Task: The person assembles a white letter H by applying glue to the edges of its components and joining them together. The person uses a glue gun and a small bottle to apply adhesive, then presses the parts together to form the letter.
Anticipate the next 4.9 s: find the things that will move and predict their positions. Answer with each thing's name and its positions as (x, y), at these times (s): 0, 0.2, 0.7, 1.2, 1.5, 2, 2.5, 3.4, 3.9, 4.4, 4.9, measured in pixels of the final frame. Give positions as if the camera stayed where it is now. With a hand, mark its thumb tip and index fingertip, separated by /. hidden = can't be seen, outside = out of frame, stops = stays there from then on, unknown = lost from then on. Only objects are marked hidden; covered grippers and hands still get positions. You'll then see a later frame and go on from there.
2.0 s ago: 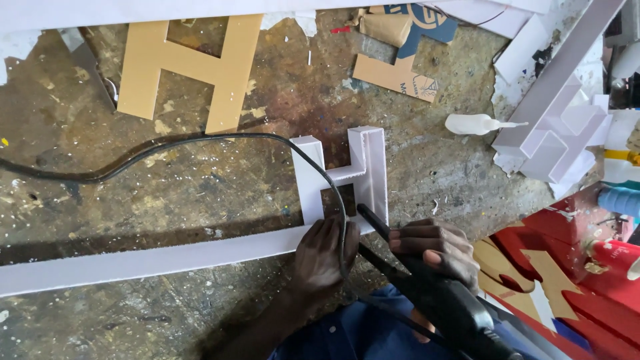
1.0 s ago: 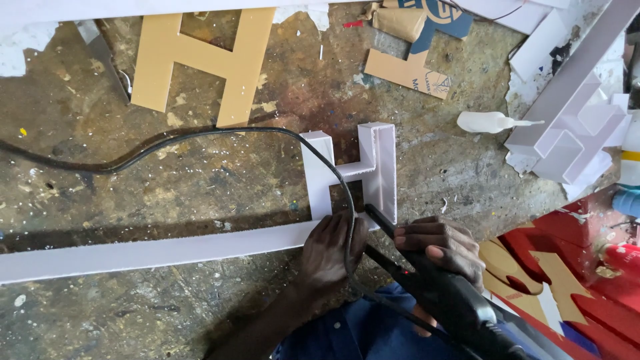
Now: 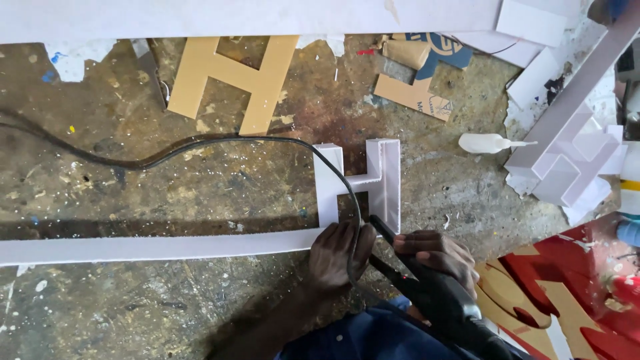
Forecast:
white plastic letter H: (358, 184) (360, 183) (360, 183) (355, 188) (357, 181) (363, 205) (355, 189) (368, 180) (370, 185) (362, 179) (363, 182)
black corded heat-bending tongs: (440, 296) (442, 295) (440, 296) (430, 288) (429, 278) (417, 269) (418, 268) (432, 266) (435, 261) (440, 267) (440, 265)
long white plastic strip: (162, 246) (166, 243) (171, 246) (152, 254) (133, 254) (129, 284) (129, 244) (125, 185) (127, 182) stops
left hand: (366, 233)/(368, 233) (368, 238)/(376, 219) (367, 228)/(382, 202) (357, 236)/(379, 209) (373, 236)/(376, 216) (371, 234)/(396, 235) (364, 219)/(385, 222) (335, 206)/(362, 200) (333, 201)/(357, 207) (358, 220)/(361, 218) (367, 232)/(367, 225)
right hand: (420, 304)/(421, 258) (421, 301)/(422, 256) (425, 300)/(419, 260) (396, 291)/(408, 252) (395, 301)/(406, 255) (394, 306)/(409, 274) (395, 304)/(406, 271) (393, 290)/(398, 269) (397, 291)/(392, 248) (402, 301)/(407, 249) (394, 295)/(395, 246)

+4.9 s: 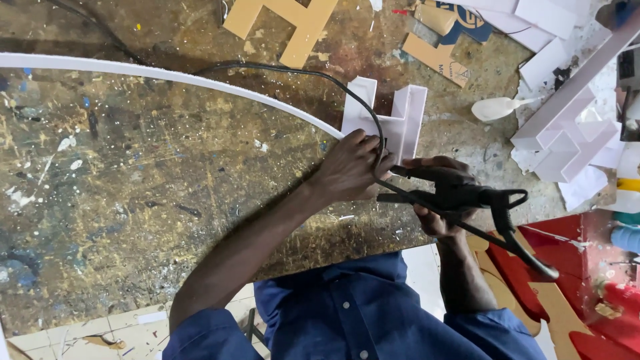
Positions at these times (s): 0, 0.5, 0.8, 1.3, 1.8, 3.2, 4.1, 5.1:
white plastic letter H: (386, 124) (389, 122) (388, 119) (387, 128) (369, 140) (370, 132) stops
black corded heat-bending tongs: (452, 190) (460, 189) (469, 195) (504, 183) (472, 73) (461, 100) stops
long white plastic strip: (182, 78) (185, 72) (181, 70) (188, 68) (176, 133) (190, 126) (192, 139) (204, 140)
left hand: (382, 174)/(384, 165) (377, 169)/(386, 162) (364, 170)/(385, 157) (345, 142)/(376, 142) (328, 162)/(364, 153) (358, 145)/(371, 142) (363, 148)/(370, 152) (366, 147)/(377, 147)
right hand: (407, 209)/(411, 174) (413, 207)/(415, 169) (415, 209)/(410, 173) (429, 173)/(438, 155) (441, 35)/(444, 30) (416, 163)/(405, 166) (409, 169)/(396, 172) (408, 174)/(396, 169)

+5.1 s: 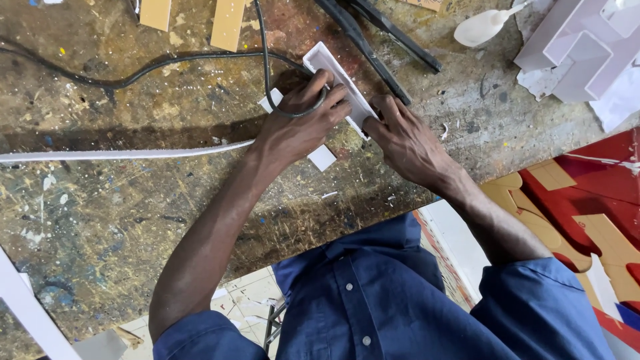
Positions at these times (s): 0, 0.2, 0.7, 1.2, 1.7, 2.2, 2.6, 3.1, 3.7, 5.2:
white plastic letter H: (328, 98) (326, 99) (325, 99) (325, 100) (325, 102) (324, 103) (320, 117) (320, 126) (322, 123) (323, 107)
black corded heat-bending tongs: (370, 32) (370, 32) (370, 32) (370, 32) (370, 32) (370, 32) (370, 32) (370, 32) (370, 32) (426, 40)
long white plastic strip: (145, 154) (141, 155) (140, 159) (141, 161) (139, 162) (140, 161) (138, 186) (140, 242) (149, 261) (290, 226)
left hand: (330, 115)/(340, 113) (332, 116)/(340, 114) (320, 115)/(342, 105) (321, 114)/(341, 106) (320, 114)/(343, 104) (323, 112)/(341, 106) (320, 124)/(341, 117) (315, 136)/(340, 113) (318, 133)/(332, 125) (318, 116)/(326, 102)
right hand: (389, 132)/(373, 131) (390, 133)/(371, 128) (389, 131)/(372, 128) (388, 128)/(372, 128) (367, 145)/(362, 132) (363, 139)/(368, 143) (366, 147)/(360, 147) (372, 150)/(369, 155) (372, 148)/(362, 148) (402, 62)/outside

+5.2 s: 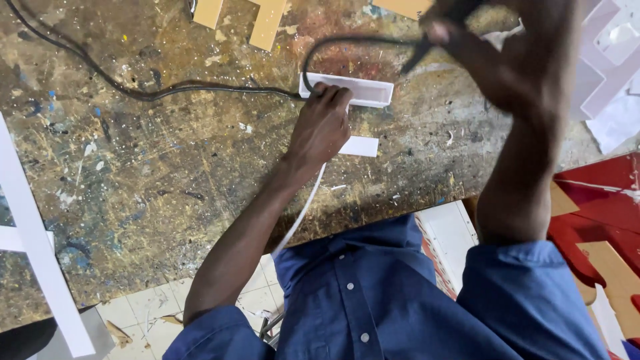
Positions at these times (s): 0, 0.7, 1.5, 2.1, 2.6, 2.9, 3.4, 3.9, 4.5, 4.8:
white plastic letter H: (345, 105) (348, 103) (349, 103) (353, 101) (355, 98) (352, 91) (346, 87) (349, 97) (343, 106) (346, 105)
black corded heat-bending tongs: (445, 25) (471, 93) (415, 65) (419, 18) (408, 10) (400, 29) (379, 44) (365, 60) (364, 83) (367, 83)
long white plastic strip: (303, 213) (306, 232) (309, 208) (305, 193) (305, 188) (300, 187) (285, 197) (287, 214) (300, 231) (303, 235)
left hand: (340, 112)/(348, 100) (340, 118)/(351, 107) (341, 117)/(353, 92) (345, 122)/(354, 104) (343, 130)/(355, 91) (348, 118)/(361, 74) (342, 116)/(350, 76) (348, 120)/(349, 83) (360, 110)/(352, 88) (358, 110)/(353, 72)
right hand: (424, 44)/outside (432, 143)/(455, 69) (392, 115)/(412, 52) (395, 100)/(419, 49) (385, 97)/(405, 41) (384, 111)/(402, 50) (372, 118)/(388, 59) (359, 118)/(371, 65) (352, 119)/(363, 85) (354, 116)/(362, 68)

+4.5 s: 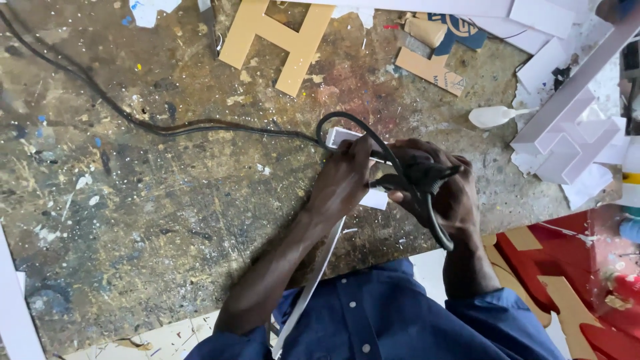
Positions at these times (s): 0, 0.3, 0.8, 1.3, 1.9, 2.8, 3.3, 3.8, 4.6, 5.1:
white plastic letter H: (360, 158) (364, 159) (361, 162) (363, 163) (363, 164) (359, 161) (365, 159) (366, 138) (378, 178) (370, 164)
black corded heat-bending tongs: (415, 172) (417, 169) (412, 167) (414, 171) (424, 170) (424, 183) (632, 92) outside outside hidden
long white plastic strip: (314, 280) (317, 283) (322, 278) (321, 281) (321, 283) (317, 280) (314, 286) (315, 278) (259, 263) (207, 250)
left hand: (376, 163)/(371, 143) (375, 164)/(376, 131) (372, 167)/(373, 141) (373, 169)/(376, 148) (371, 167)/(374, 153) (365, 161)/(370, 136) (374, 155)/(381, 132) (366, 169)/(376, 134) (344, 177)/(371, 171) (369, 161)/(365, 154)
right hand: (387, 188)/(399, 158) (391, 189)/(402, 146) (390, 188)/(405, 142) (392, 190)/(406, 157) (395, 189)/(403, 161) (396, 200)/(406, 173) outside outside (350, 139)/(339, 127) (394, 189)/(392, 174)

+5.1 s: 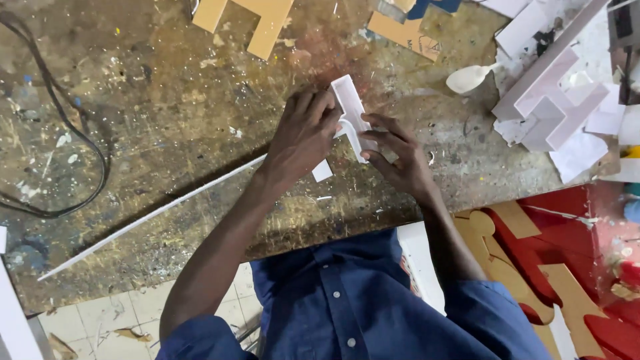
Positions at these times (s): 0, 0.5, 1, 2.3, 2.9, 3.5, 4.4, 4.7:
white plastic letter H: (338, 126) (337, 124) (317, 132) (309, 143) (309, 143) (309, 141) (311, 132) (308, 131)
long white plastic strip: (170, 205) (180, 201) (175, 211) (204, 276) (206, 267) (231, 260) (217, 276) (205, 246)
left hand: (339, 124)/(334, 117) (340, 137)/(343, 116) (308, 144)/(314, 128) (292, 179)/(300, 167) (288, 179)/(298, 168) (293, 183)/(302, 175) (314, 163)/(320, 132) (309, 175)/(320, 134)
right hand: (362, 150)/(359, 134) (362, 161)/(362, 140) (350, 158)/(351, 127) (333, 136)/(320, 130) (332, 137)/(319, 134) (331, 138)/(316, 135) (338, 137)/(331, 133) (333, 131)/(327, 130)

